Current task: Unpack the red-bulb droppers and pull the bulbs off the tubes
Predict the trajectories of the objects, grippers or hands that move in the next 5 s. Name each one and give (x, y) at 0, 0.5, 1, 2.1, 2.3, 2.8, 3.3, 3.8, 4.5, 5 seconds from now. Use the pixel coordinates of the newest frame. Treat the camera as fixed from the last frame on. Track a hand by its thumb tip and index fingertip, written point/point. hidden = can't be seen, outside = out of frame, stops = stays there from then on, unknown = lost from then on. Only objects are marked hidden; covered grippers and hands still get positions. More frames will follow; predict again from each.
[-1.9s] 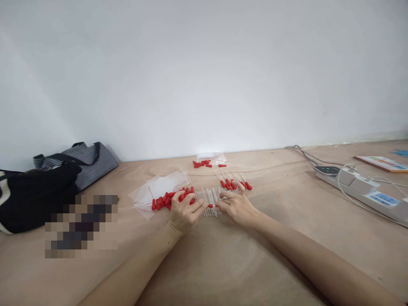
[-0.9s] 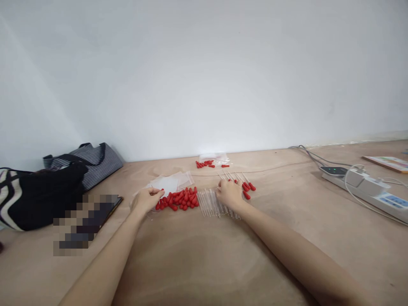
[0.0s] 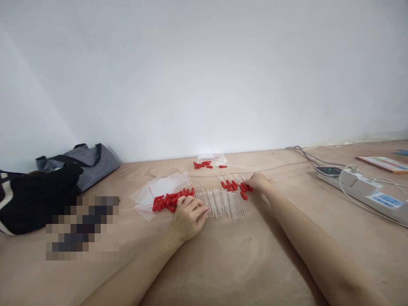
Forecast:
red rubber bulb: (249, 188) (242, 187) (209, 203) (213, 209) (213, 210) (204, 203) (164, 182) (163, 194) hidden hidden
clear dropper tube: (238, 175) (236, 173) (221, 199) (224, 209) (224, 210) (226, 208) (231, 182) (220, 192) hidden hidden
red rubber bulb: hidden hidden hidden hidden hidden hidden hidden (245, 186) (243, 188) (234, 187)
clear dropper tube: hidden hidden hidden hidden hidden hidden hidden (238, 178) (237, 179) (232, 171)
left hand: (206, 208)/(207, 209) (205, 206)/(207, 208) (209, 205)/(211, 204) (205, 206)/(211, 208) (204, 207)/(211, 209) (192, 201)/(200, 203) (165, 187)/(166, 183) (163, 193)/(160, 193) (208, 212)/(208, 216) (208, 208)/(210, 206)
right hand: (246, 183)/(250, 187) (238, 178)/(235, 180) (223, 195)/(225, 194) (220, 209)/(223, 214) (220, 209)/(223, 217) (226, 206)/(231, 218) (225, 184)/(227, 192) (220, 190)/(220, 190) (239, 184)/(242, 188) (232, 180)/(233, 181)

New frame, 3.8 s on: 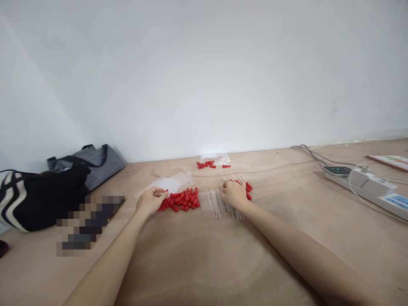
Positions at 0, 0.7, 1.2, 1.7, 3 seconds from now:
red rubber bulb: (249, 186) (247, 188) (238, 187) (213, 201) (218, 208)
clear dropper tube: (242, 178) (241, 178) (235, 171) (225, 189) (229, 208)
left hand: (167, 193)/(164, 193) (212, 212)/(212, 215) (212, 208)/(213, 206) (213, 202)/(214, 201) (216, 207)/(220, 208)
right hand: (224, 190)/(224, 189) (243, 184)/(246, 188) (235, 179)/(237, 180) (228, 189)/(231, 182) (226, 207)/(230, 215)

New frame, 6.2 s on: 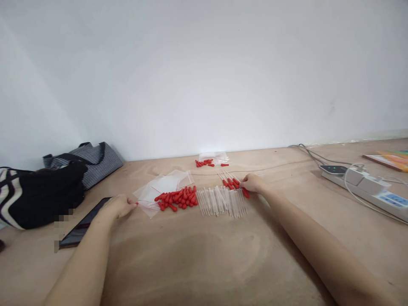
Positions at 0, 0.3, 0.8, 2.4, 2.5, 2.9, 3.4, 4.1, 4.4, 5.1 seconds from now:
red rubber bulb: (148, 205) (167, 200) hidden hidden hidden hidden hidden hidden hidden hidden
red rubber bulb: hidden hidden (240, 180) (213, 207) (185, 191) (166, 183) (150, 196) hidden hidden hidden
clear dropper tube: hidden hidden (245, 166) (225, 209) (242, 200) (234, 182) (224, 188) hidden hidden hidden
red rubber bulb: hidden hidden hidden hidden hidden hidden hidden (237, 184) (231, 188) (212, 203)
right hand: (240, 186)/(243, 190) (242, 189)/(242, 191) (240, 178)/(238, 179) (228, 208)/(233, 220) (234, 200)/(238, 213) (229, 183)/(231, 190) (223, 189)/(224, 188) (230, 181)/(234, 182) unknown

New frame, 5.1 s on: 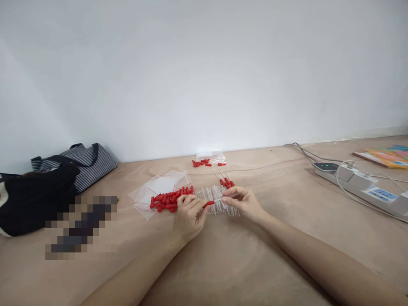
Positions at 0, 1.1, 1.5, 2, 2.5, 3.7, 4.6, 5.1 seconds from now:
red rubber bulb: (209, 203) (210, 210) (186, 190) (180, 197) (149, 184) hidden hidden hidden
clear dropper tube: (221, 199) (220, 210) (241, 186) (235, 192) hidden hidden hidden hidden
red rubber bulb: hidden hidden (233, 184) (233, 184) (233, 183) (205, 198) (214, 212) (175, 187)
clear dropper tube: hidden hidden (228, 176) (228, 176) (228, 176) (217, 191) (224, 211) (245, 194)
left hand: (209, 206)/(212, 204) (202, 206)/(208, 208) (183, 193)/(187, 189) (188, 197)/(187, 191) (150, 189)/(148, 189) (208, 201)/(209, 193) (208, 209)/(213, 211) (176, 189)/(179, 185)
right hand: (223, 200)/(224, 198) (222, 205)/(226, 212) (236, 180)/(237, 188) (233, 188)/(234, 189) (235, 179)/(236, 181) (215, 192)/(219, 191) (221, 211)/(224, 217) (236, 182)/(239, 191)

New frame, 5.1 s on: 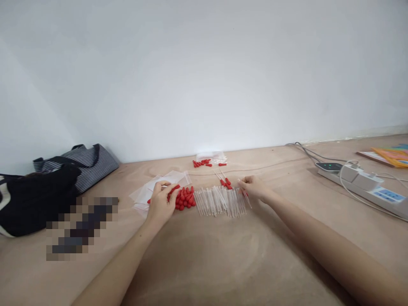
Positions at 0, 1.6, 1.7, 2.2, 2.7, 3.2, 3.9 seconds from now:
red rubber bulb: (228, 181) (228, 176) (229, 179) (215, 205) (215, 204) (214, 209) (178, 211)
clear dropper tube: (222, 173) (223, 168) (224, 168) (228, 200) (226, 203) (224, 209) (242, 189)
left hand: (176, 189)/(179, 185) (201, 207)/(203, 206) (203, 206)/(206, 204) (215, 208)/(217, 200) (212, 206)/(215, 203) (207, 206)/(214, 208) (179, 212)/(180, 212)
right hand: (237, 183)/(239, 191) (223, 174)/(226, 177) (224, 175)/(223, 177) (220, 207)/(220, 204) (226, 204)/(221, 206) (224, 205)/(229, 213) (238, 184)/(242, 192)

